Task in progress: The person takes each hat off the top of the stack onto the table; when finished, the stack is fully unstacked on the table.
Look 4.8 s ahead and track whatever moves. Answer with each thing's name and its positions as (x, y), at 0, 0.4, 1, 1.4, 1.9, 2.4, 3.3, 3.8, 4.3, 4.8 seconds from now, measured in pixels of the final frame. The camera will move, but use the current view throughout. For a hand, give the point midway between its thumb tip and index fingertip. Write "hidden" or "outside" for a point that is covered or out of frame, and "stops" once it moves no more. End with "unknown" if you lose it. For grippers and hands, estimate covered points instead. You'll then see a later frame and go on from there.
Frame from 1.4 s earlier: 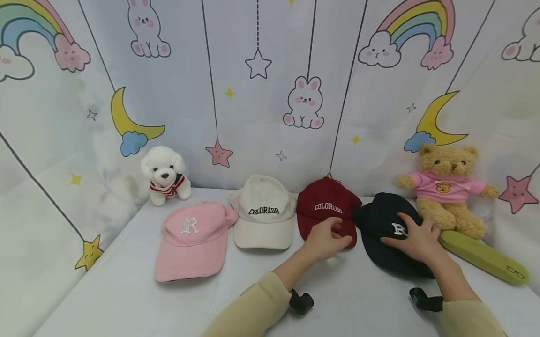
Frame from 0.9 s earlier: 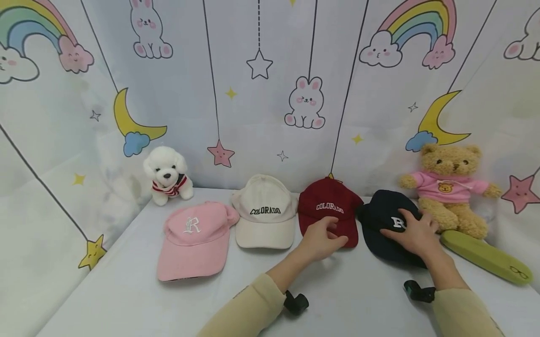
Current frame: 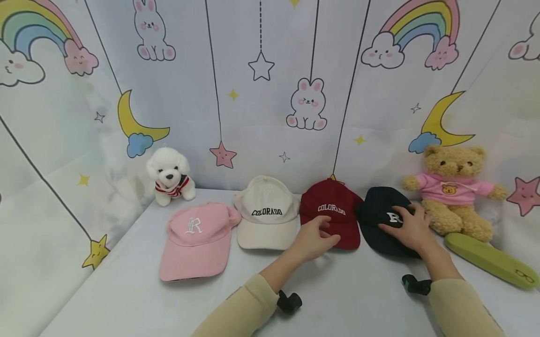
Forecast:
left hand: (337, 230) (329, 225) (312, 215) (295, 210) (271, 207) (244, 206) (188, 219) (169, 230) (167, 243) (169, 246)
right hand: (391, 217) (388, 207) (362, 196) (340, 190) (314, 188) (284, 189) (236, 201) (223, 209) (221, 216) (218, 215)

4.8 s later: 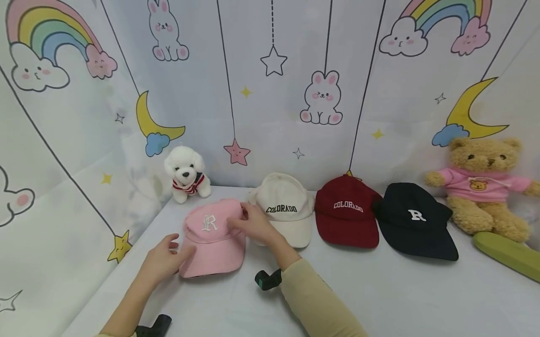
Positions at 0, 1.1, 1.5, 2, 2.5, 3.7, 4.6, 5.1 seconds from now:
pink baseball cap: (213, 237) (209, 233) (211, 228) (214, 217) (221, 204) (227, 204) (223, 210) (224, 211)
left hand: (186, 242) (187, 241) (188, 236) (192, 224) (201, 208) (206, 208) (202, 215) (201, 208)
right hand: (233, 212) (225, 203) (228, 198) (233, 189) (239, 176) (244, 182) (239, 192) (243, 187)

